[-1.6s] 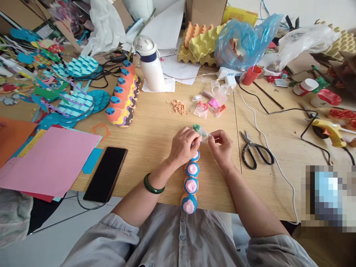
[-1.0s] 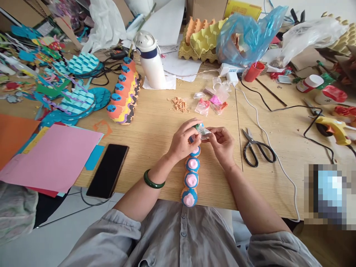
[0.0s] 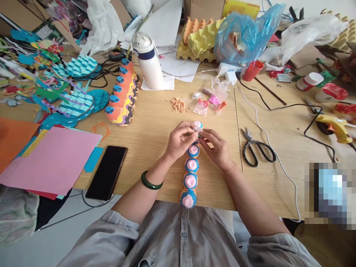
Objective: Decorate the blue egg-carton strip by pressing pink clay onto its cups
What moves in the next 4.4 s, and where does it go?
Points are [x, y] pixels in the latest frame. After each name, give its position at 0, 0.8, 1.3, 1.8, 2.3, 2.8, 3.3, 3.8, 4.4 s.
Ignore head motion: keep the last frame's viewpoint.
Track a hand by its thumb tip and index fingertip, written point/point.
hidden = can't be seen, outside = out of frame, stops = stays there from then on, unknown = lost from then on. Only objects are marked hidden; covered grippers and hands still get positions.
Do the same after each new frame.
small clear bag of green clay: [198, 133] [191, 124] [191, 124] [196, 132] [198, 136] [195, 143] [195, 144] [196, 142] [213, 120]
small piece of green clay: hidden [213, 126] [212, 135] hidden hidden hidden hidden hidden hidden
left hand: [199, 133]/[195, 138] [190, 126]/[190, 116] [189, 128]/[191, 122] [197, 128]/[194, 134] [200, 130]/[199, 134] [200, 133]/[196, 139] [199, 132]/[194, 142] [199, 134]/[190, 144] [183, 119]/[190, 126]
right hand: [199, 140]/[196, 134] [215, 126]/[213, 128] [213, 127]/[214, 136] [208, 129]/[205, 132] [205, 132]/[207, 143] [202, 137]/[205, 143] [201, 138]/[204, 144] [202, 137]/[205, 144] [220, 120]/[219, 128]

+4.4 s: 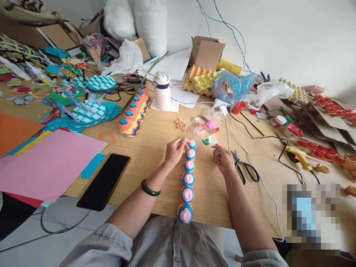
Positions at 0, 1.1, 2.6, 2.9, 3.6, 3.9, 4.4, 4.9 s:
small clear bag of green clay: [210, 141] [209, 125] [206, 124] [208, 124] [203, 126] [192, 138] [194, 140] [194, 149]
left hand: [186, 137]/[190, 144] [188, 143]/[190, 139] [187, 143]/[190, 141] [187, 143]/[190, 141] [186, 138]/[189, 136] [190, 139]/[190, 139] [190, 140]/[189, 142] [194, 142]/[193, 145]
right hand: [215, 142]/[214, 148] [210, 127]/[212, 123] [213, 129]/[212, 127] [215, 126]/[214, 127] [207, 123]/[208, 127] [197, 141]/[197, 141] [208, 141]/[204, 143] [203, 144]/[201, 148]

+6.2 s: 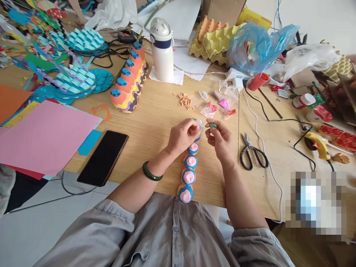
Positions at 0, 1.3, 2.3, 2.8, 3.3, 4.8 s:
small clear bag of green clay: [198, 124] [200, 127] [203, 124] [201, 125] [197, 127] [199, 137]
small piece of green clay: [213, 125] [204, 129] hidden hidden hidden hidden
left hand: [197, 128]/[195, 131] [202, 128]/[200, 132] [205, 128]/[199, 128] [202, 127]/[198, 126] [194, 126]/[200, 119] [204, 125]/[200, 130]
right hand: [208, 125]/[206, 122] [204, 130]/[201, 128] [202, 130]/[203, 126] [201, 130]/[202, 122] [197, 135]/[199, 123] [204, 130]/[204, 135]

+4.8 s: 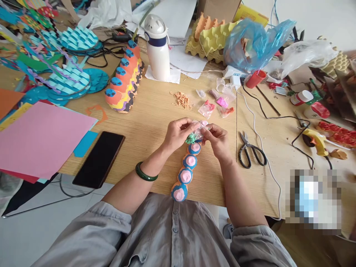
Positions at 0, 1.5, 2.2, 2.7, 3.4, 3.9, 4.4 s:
small clear bag of green clay: [195, 136] [224, 113] stops
small clear bag of brown clay: [216, 94] [216, 94] [216, 94] [215, 102] [213, 113] [204, 123] [200, 120]
left hand: [201, 123]/[197, 129] [200, 126]/[199, 119] [196, 127]/[197, 122] [195, 127]/[198, 123] [193, 119]/[195, 116] [200, 122]/[201, 121] [197, 125]/[200, 123]
right hand: [201, 129]/[202, 133] [230, 109]/[229, 113] [215, 115]/[212, 111] [215, 96]/[216, 95] [219, 106]/[218, 116] [210, 124]/[209, 123] [216, 124]/[213, 120]

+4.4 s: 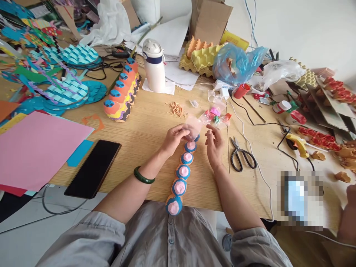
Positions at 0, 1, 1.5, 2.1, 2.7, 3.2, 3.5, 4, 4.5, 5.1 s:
blue egg-carton strip with pink clay: [184, 172] [184, 173] [179, 153] stops
small clear bag of brown clay: [192, 128] [213, 131] [210, 133] [204, 138] [206, 156] [203, 162] [202, 161] [204, 159] [201, 160] [207, 157]
left hand: [191, 132]/[193, 130] [198, 156]/[199, 136] [188, 137]/[190, 122] [211, 140]/[206, 137] [210, 160]/[208, 161] [205, 164]/[204, 165] [207, 164]/[206, 164] [208, 164]/[205, 165] [201, 165]/[200, 172] [201, 161]/[203, 163]
right hand: [208, 131]/[205, 127] [221, 128]/[219, 133] [216, 129]/[214, 132] [208, 141]/[207, 143] [207, 164]/[207, 160] [205, 167]/[203, 166] [206, 167]/[203, 165] [208, 164]/[204, 168] [210, 161]/[210, 167] [207, 161]/[205, 163]

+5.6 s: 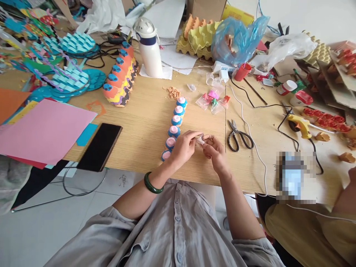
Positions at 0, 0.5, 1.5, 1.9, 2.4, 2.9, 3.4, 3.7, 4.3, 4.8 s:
left hand: [193, 140]/[203, 134] [198, 142]/[200, 134] [192, 140]/[193, 138] [192, 144]/[190, 133] [194, 145]/[194, 145] [194, 143]/[194, 144] [194, 144]/[193, 143] [195, 143]/[196, 144] [197, 145]/[196, 147] [194, 142]/[200, 137]
right hand: [201, 144]/[203, 139] [202, 140]/[200, 137] [194, 139]/[197, 142] [195, 142]/[197, 143] [195, 141]/[199, 137] [200, 140]/[201, 137] [200, 143]/[202, 141] [200, 143]/[206, 141] [201, 145]/[202, 144] [194, 144]/[198, 140]

